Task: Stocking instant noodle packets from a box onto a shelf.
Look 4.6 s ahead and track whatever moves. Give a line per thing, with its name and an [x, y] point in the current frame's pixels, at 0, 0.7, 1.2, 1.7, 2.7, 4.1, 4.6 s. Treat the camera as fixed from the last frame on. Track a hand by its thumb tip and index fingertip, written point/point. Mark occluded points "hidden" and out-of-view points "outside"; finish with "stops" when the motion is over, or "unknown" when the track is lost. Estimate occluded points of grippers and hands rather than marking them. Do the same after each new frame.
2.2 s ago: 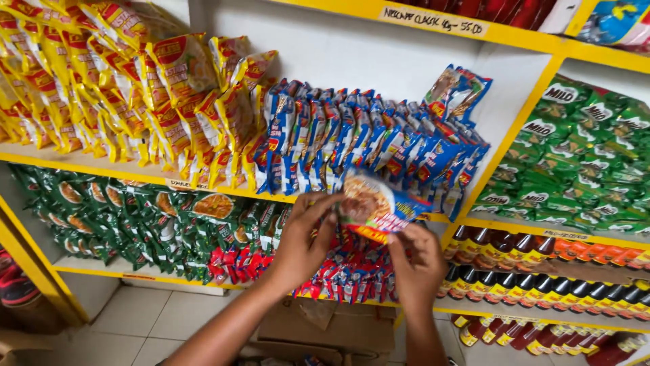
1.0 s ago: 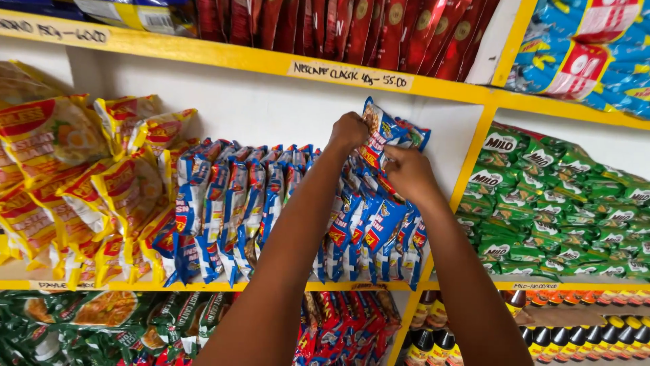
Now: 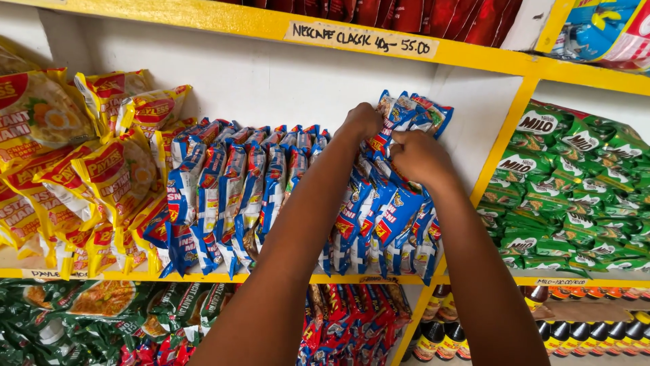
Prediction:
blue instant noodle packet: [394, 122] [393, 132] [369, 130] stops
left hand: [381, 117]/[372, 121] [388, 120]/[377, 122] [343, 193]/[348, 178] outside outside outside outside
right hand: [395, 146]/[391, 140] [411, 142]/[403, 134] [365, 250]/[354, 230] outside outside outside outside

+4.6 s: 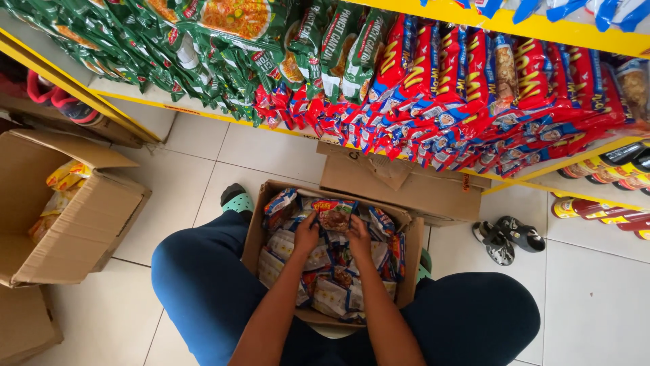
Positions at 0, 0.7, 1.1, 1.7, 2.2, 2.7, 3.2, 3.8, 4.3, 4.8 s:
blue instant noodle packet: [334, 215] [345, 201] [382, 200] outside hidden hidden outside outside outside hidden
left hand: [318, 223]/[315, 210] [314, 209]/[316, 195] [325, 198]/[334, 178] [575, 42]/outside unknown
right hand: [347, 229]/[353, 214] [368, 219]/[371, 202] [413, 221]/[425, 199] outside unknown

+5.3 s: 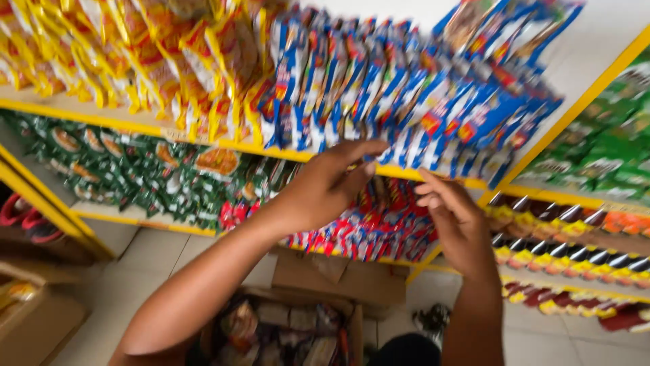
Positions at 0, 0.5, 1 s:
blue instant noodle packet: [241, 321] [241, 321] [247, 277]
left hand: [371, 169]/[384, 146] [294, 292]/[299, 285] [250, 307]/[248, 302]
right hand: [430, 198]/[423, 173] [317, 289]/[314, 279] [278, 337]/[270, 325]

